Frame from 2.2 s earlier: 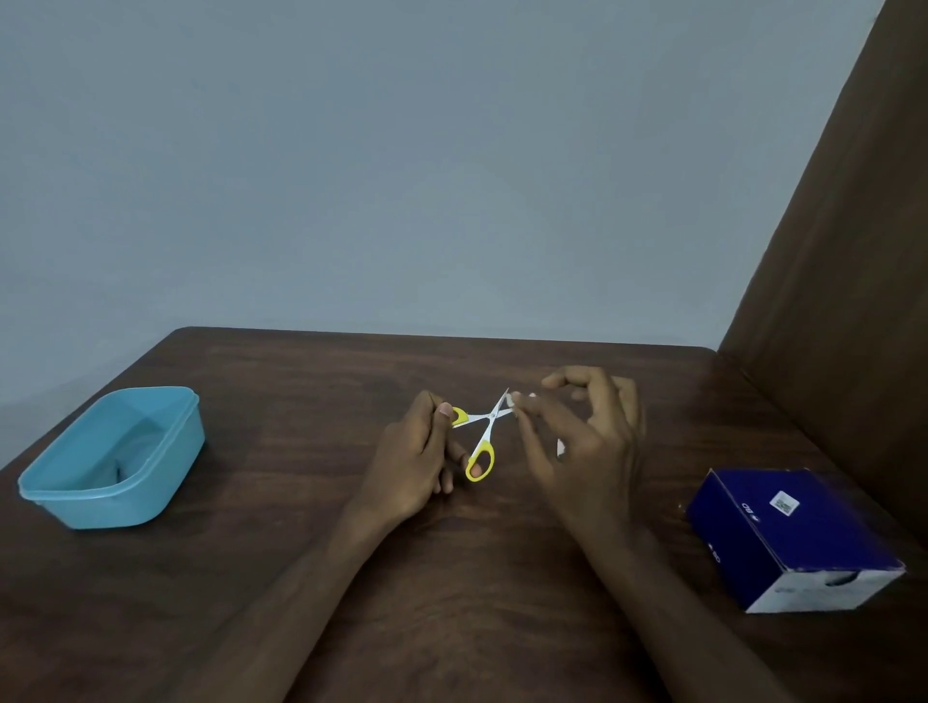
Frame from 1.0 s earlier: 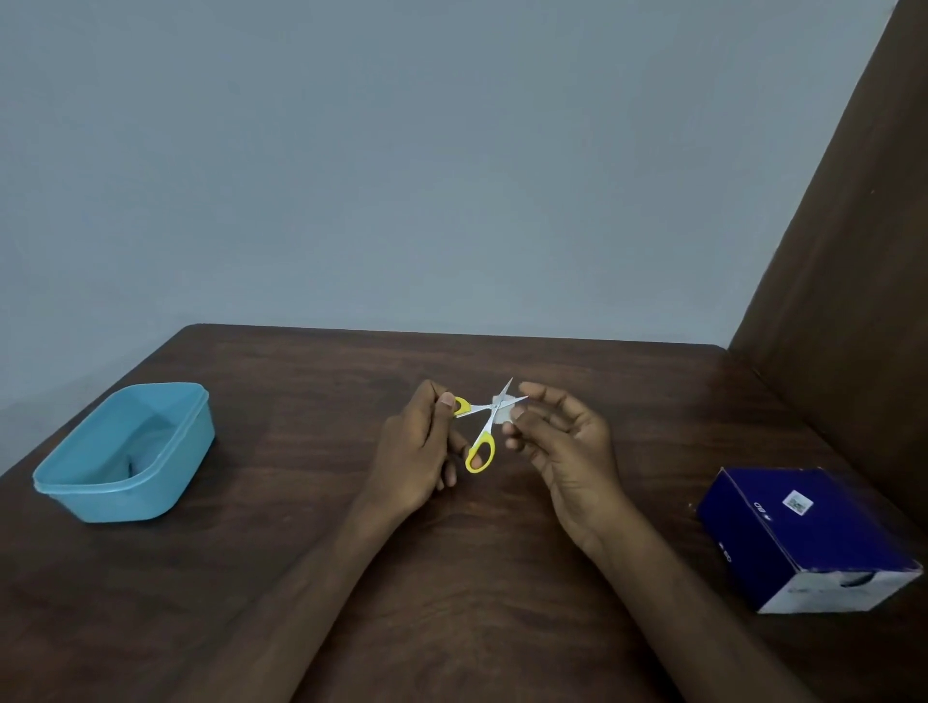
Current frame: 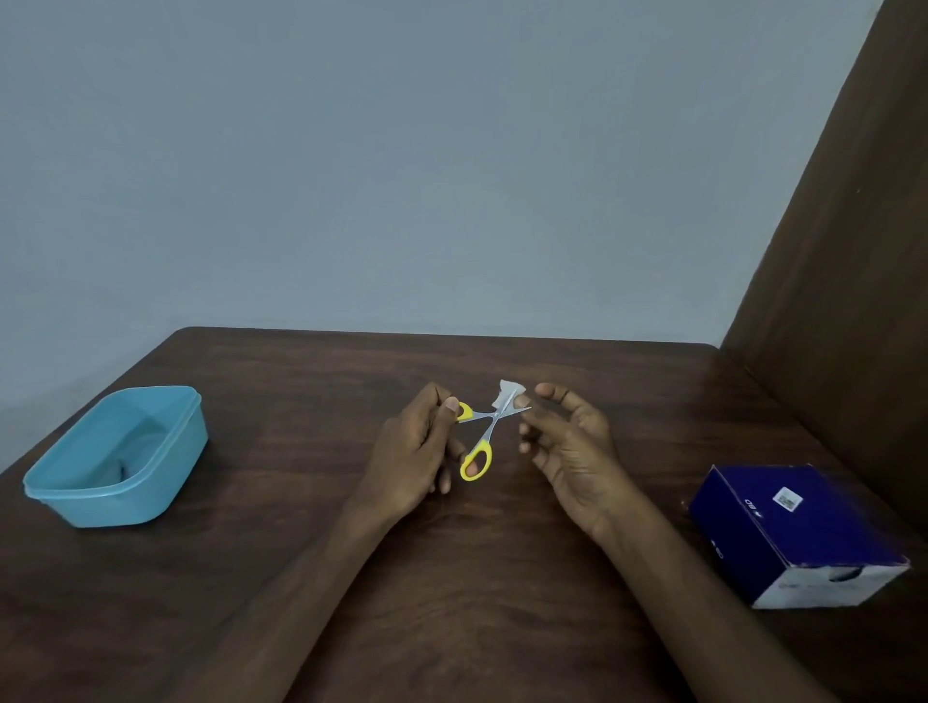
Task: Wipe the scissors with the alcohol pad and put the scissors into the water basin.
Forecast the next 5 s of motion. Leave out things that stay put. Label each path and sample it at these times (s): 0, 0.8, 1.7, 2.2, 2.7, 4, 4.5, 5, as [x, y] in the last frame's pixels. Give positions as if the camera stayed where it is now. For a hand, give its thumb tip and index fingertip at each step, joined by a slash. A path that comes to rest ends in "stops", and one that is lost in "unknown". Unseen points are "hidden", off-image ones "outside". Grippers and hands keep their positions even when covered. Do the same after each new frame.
small yellow-handled scissors: [484, 426] [480, 438] [478, 438] [479, 424] [472, 417] [473, 406] [482, 408] [484, 416]
white alcohol pad: [509, 396] [473, 419] [478, 430] [491, 424] [464, 451] [474, 428] [513, 399] [473, 419]
left hand: [454, 401]/[452, 426] [455, 409]/[450, 431] [452, 405]/[451, 427] [444, 401]/[444, 421] [437, 396]/[435, 418] [446, 400]/[444, 427] [471, 415]/[477, 426] [472, 424]/[477, 441]
right hand: [512, 405]/[535, 390] [490, 426]/[495, 423] [495, 430]/[499, 430] [507, 420]/[513, 416] [479, 452]/[480, 447] [482, 429]/[505, 419] [521, 399]/[545, 413] [477, 424]/[496, 419]

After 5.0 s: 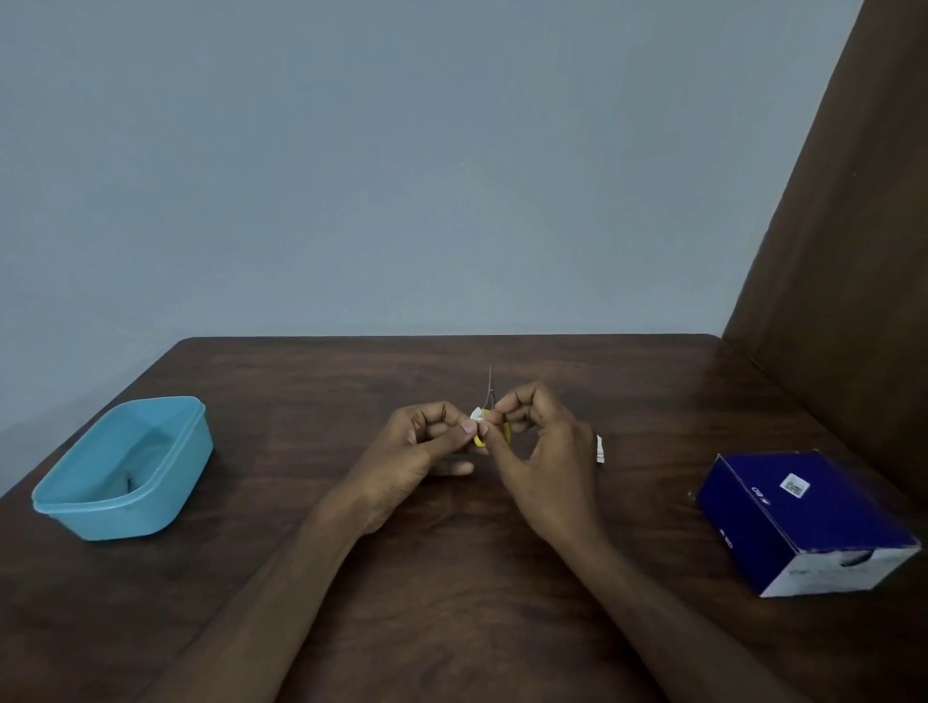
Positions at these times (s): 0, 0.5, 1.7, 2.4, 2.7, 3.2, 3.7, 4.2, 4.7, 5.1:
small yellow-handled scissors: [489, 413] [462, 406] [489, 428] [470, 429] [472, 426] [484, 406] [479, 399] [478, 413] [479, 421] [480, 424]
white alcohol pad: [478, 416] [466, 437] [486, 430] [488, 415] [489, 414] [504, 400] [507, 391] [493, 408] [489, 412] [483, 422]
left hand: [478, 422]/[483, 438] [466, 406]/[474, 395] [471, 430]/[491, 416] [481, 425]/[473, 417] [481, 421]/[465, 404] [460, 414]/[456, 386] [477, 399]/[484, 415] [489, 418]/[489, 425] [486, 427]/[482, 440] [488, 452]/[484, 443]
right hand: [482, 422]/[501, 416] [481, 434]/[488, 425] [489, 427]/[494, 408] [494, 414]/[501, 396] [493, 416]/[500, 398] [510, 402]/[518, 385] [508, 396]/[521, 376] [498, 412]/[513, 389] [502, 410]/[513, 399] [496, 431]/[497, 418]

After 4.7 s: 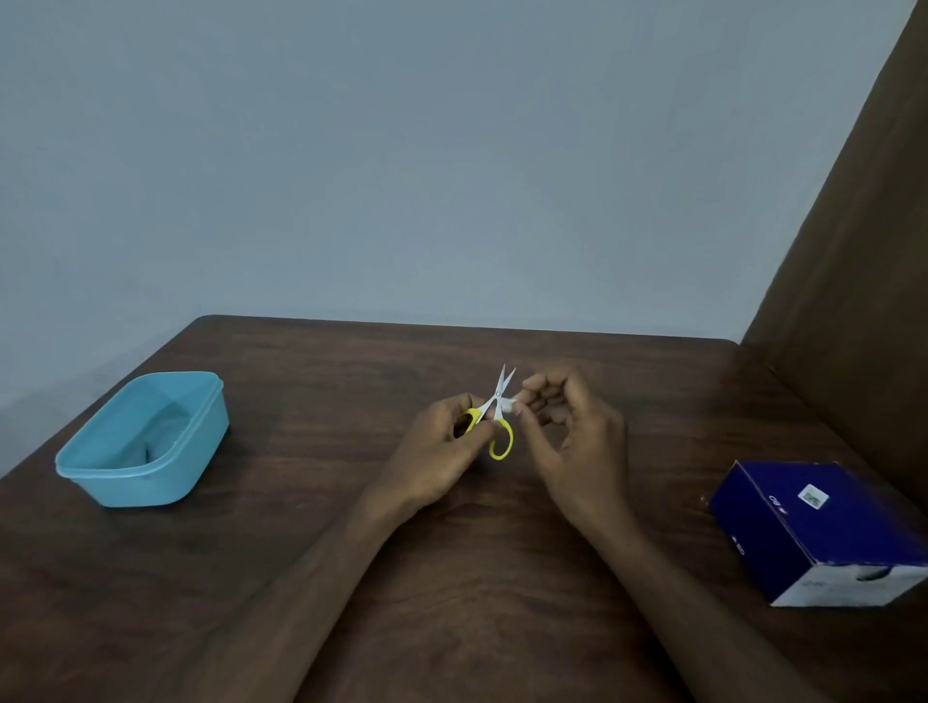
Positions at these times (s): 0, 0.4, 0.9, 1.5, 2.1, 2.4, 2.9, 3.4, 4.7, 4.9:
small yellow-handled scissors: [493, 413] [493, 416] [498, 428] [505, 431] [509, 436] [495, 440] [499, 437] [491, 415] stops
white alcohol pad: [505, 404] [497, 415] [515, 404] [540, 393] [537, 391] [495, 420] [510, 420] [538, 400] [512, 413] [507, 423]
left hand: [500, 420]/[495, 433] [500, 445]/[496, 436] [509, 454]/[495, 444] [518, 469]/[499, 443] [524, 469]/[502, 448] [516, 466]/[504, 445] [512, 460]/[499, 445] [504, 432]/[501, 421] [487, 413]/[511, 412] [485, 412]/[506, 408]
right hand: [518, 404]/[530, 393] [510, 424]/[512, 411] [529, 410]/[529, 391] [554, 400]/[556, 387] [550, 396]/[559, 392] [506, 430]/[510, 409] [519, 428]/[525, 403] [543, 400]/[563, 390] [516, 422]/[520, 410] [509, 435]/[506, 414]

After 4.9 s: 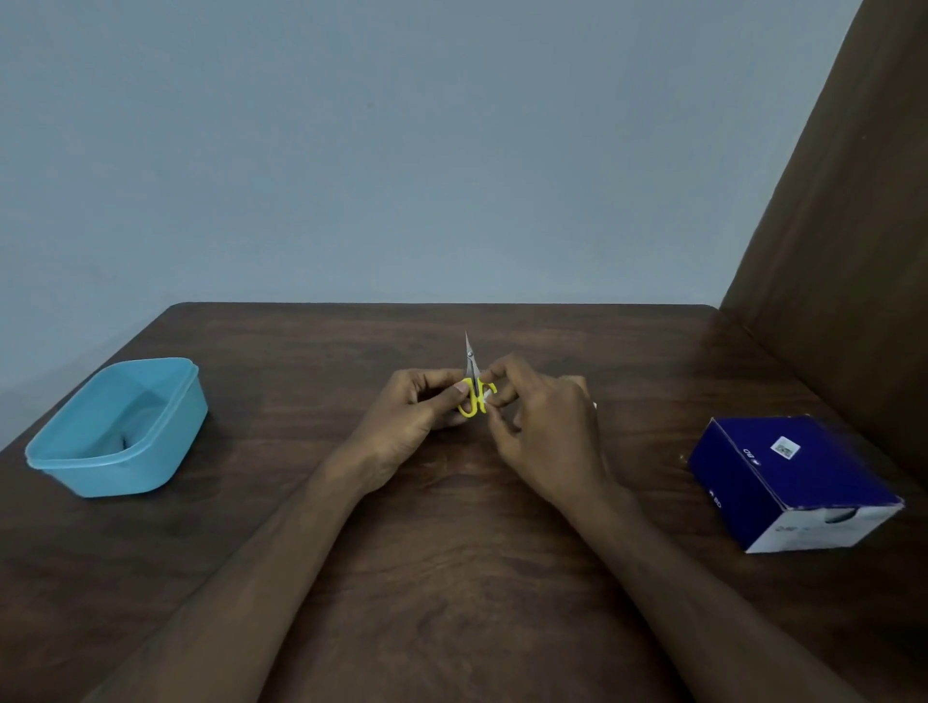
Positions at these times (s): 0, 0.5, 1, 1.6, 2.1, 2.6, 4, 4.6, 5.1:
white alcohol pad: [489, 393] [486, 394] [500, 383] [493, 392] [511, 370] [475, 384] [481, 402] [500, 367] [505, 385]
left hand: [467, 384]/[487, 379] [466, 390]/[481, 390] [459, 386]/[470, 381] [467, 374]/[474, 385] [464, 380]/[464, 379] [467, 382]/[461, 392] [463, 377]/[457, 378] [461, 380]/[460, 385] [455, 368]/[455, 370]
right hand: [491, 406]/[487, 384] [488, 405]/[493, 384] [506, 375]/[531, 358] [499, 385]/[515, 357] [519, 373]/[541, 350] [483, 394]/[485, 382] [479, 396]/[506, 372] [527, 359]/[528, 371] [513, 383]/[534, 358]

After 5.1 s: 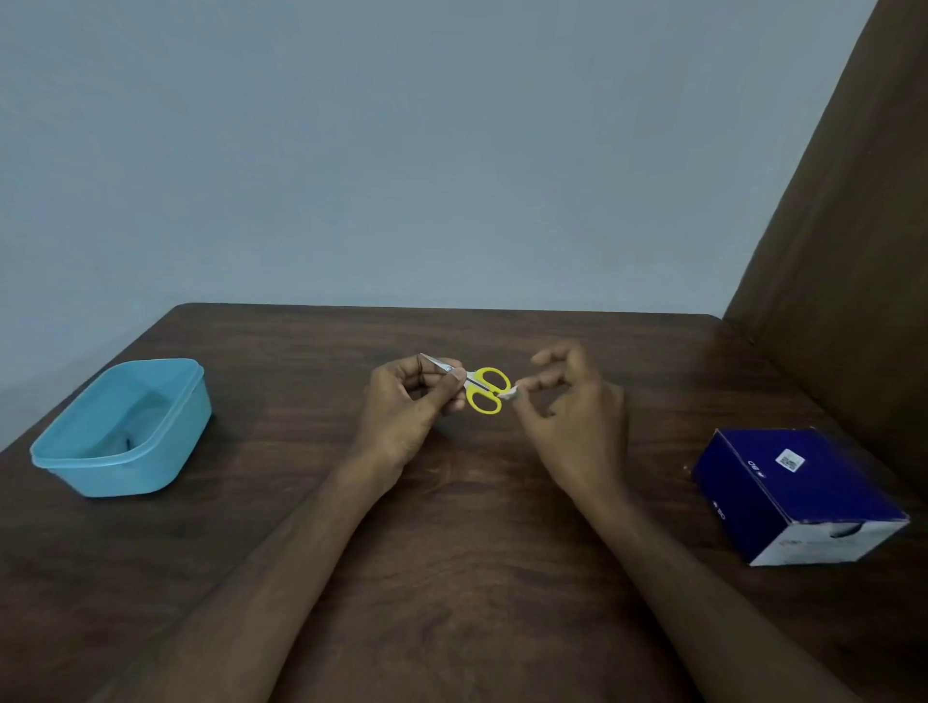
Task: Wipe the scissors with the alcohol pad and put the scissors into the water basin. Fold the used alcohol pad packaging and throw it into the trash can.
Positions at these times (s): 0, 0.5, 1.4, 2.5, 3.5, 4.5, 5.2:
small yellow-handled scissors: [476, 384] [486, 386] [479, 389] [485, 371] [230, 414] [139, 428] [137, 436]
white alcohol pad: [509, 393] [503, 376] [511, 390] [496, 405] [384, 458] [405, 455] [506, 392]
left hand: [459, 375]/[460, 377] [471, 378]/[474, 376] [468, 377]/[467, 382] [469, 371]/[470, 369] [206, 413]/[210, 409] [138, 436]/[63, 406] [470, 406]/[462, 394]
right hand: [518, 391]/[539, 367] [520, 386]/[516, 368] [529, 410]/[514, 382] [504, 388]/[499, 393] [392, 455]/[402, 437] [409, 449]/[420, 432] [508, 381]/[526, 386]

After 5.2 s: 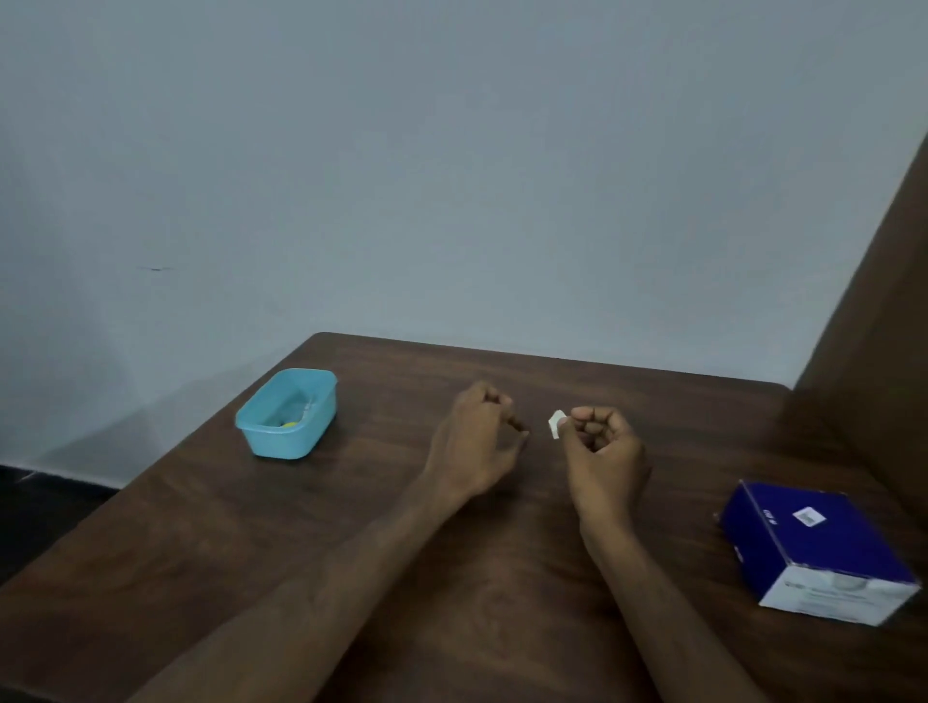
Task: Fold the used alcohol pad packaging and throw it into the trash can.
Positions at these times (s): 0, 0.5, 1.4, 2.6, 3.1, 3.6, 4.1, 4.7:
white alcohol pad: [557, 423] [621, 414] [630, 422] [606, 398] [607, 398] [610, 405] [606, 418] [606, 418]
white printed alcohol pad wrapper: [619, 457] [619, 457] [603, 442] [583, 420] [582, 418] [582, 421] stops
left hand: [527, 431]/[523, 422] [605, 439]/[597, 416] [606, 449]/[594, 432] [585, 418]/[589, 432] [587, 416]/[590, 435] [593, 416]/[593, 432] [595, 432]/[592, 441] [598, 421]/[592, 421]
right hand: [559, 415]/[573, 421] [630, 409]/[641, 407] [639, 421]/[651, 414] [604, 412]/[602, 405] [602, 413]/[603, 406] [599, 416]/[607, 418] [601, 431]/[608, 429] [595, 423]/[603, 430]

